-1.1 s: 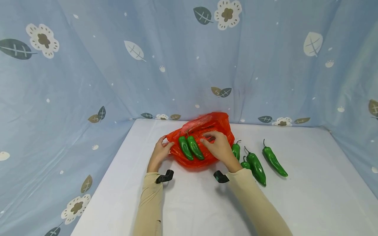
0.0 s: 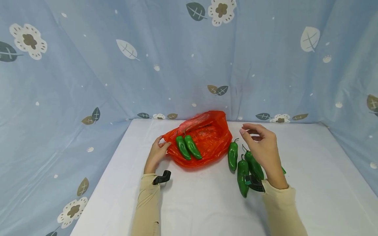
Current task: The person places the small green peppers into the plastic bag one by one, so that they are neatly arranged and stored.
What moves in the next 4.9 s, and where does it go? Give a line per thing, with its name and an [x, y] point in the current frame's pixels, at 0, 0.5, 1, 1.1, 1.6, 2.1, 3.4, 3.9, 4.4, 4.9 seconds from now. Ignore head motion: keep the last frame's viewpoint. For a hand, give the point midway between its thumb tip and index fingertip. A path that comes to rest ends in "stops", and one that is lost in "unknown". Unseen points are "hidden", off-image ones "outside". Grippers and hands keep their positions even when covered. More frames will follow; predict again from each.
slender green pepper: [282, 168] [282, 168] [282, 168] [282, 168] [282, 168] [282, 168] [271, 157] [272, 156] [270, 154] [265, 146]
right hand: [242, 128] [260, 127] [273, 128] [275, 129] [278, 134] [277, 141] [273, 154] [273, 155] [272, 154] [268, 146]

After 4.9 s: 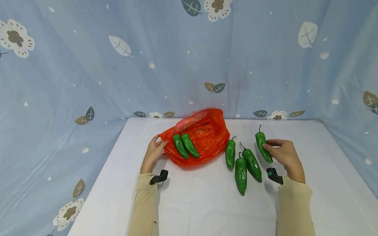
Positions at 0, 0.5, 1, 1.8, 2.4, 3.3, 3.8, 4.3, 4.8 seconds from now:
slender green pepper: [263, 147] [260, 143] [256, 141] [249, 139] [238, 138] [218, 135] [213, 134] [208, 134] [204, 136]
right hand: [265, 144] [262, 140] [259, 138] [252, 135] [240, 134] [219, 132] [213, 131] [208, 131] [204, 133]

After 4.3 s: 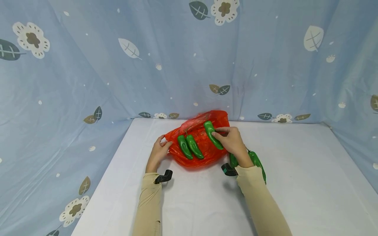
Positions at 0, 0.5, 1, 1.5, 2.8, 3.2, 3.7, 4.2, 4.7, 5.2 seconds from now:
slender green pepper: [213, 135] [208, 136] [206, 138] [204, 139] [202, 143] [202, 144] [200, 146] stops
right hand: [213, 132] [209, 134] [206, 135] [204, 137] [202, 141] stops

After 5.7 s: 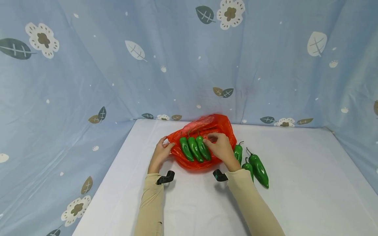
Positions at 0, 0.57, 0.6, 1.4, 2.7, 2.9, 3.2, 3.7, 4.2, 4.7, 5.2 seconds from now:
right hand: [204, 139] [214, 136] [215, 135] [230, 134] [254, 140] [254, 141] [255, 144] [256, 149] [255, 154] [255, 156] [256, 158]

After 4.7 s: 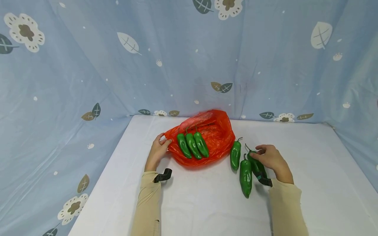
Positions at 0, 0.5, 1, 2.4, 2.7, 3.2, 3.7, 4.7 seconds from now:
plump green pepper: [258, 166] [258, 165] [257, 164] [257, 160] [257, 158] [254, 155] [250, 152] [243, 142]
right hand: [254, 153] [255, 155] [256, 154] [255, 149] [256, 147] [253, 142] [250, 139] [242, 127]

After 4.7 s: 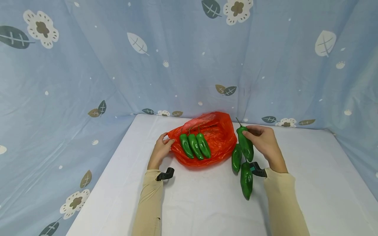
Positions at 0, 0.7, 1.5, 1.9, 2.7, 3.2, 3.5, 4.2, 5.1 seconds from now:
plump green pepper: [246, 144] [236, 138] [228, 138] [223, 139] [218, 140] [215, 141] [214, 141] [212, 143] [211, 144]
right hand: [245, 129] [234, 124] [226, 125] [220, 126] [215, 129] [211, 130] [211, 131] [209, 133] [205, 136]

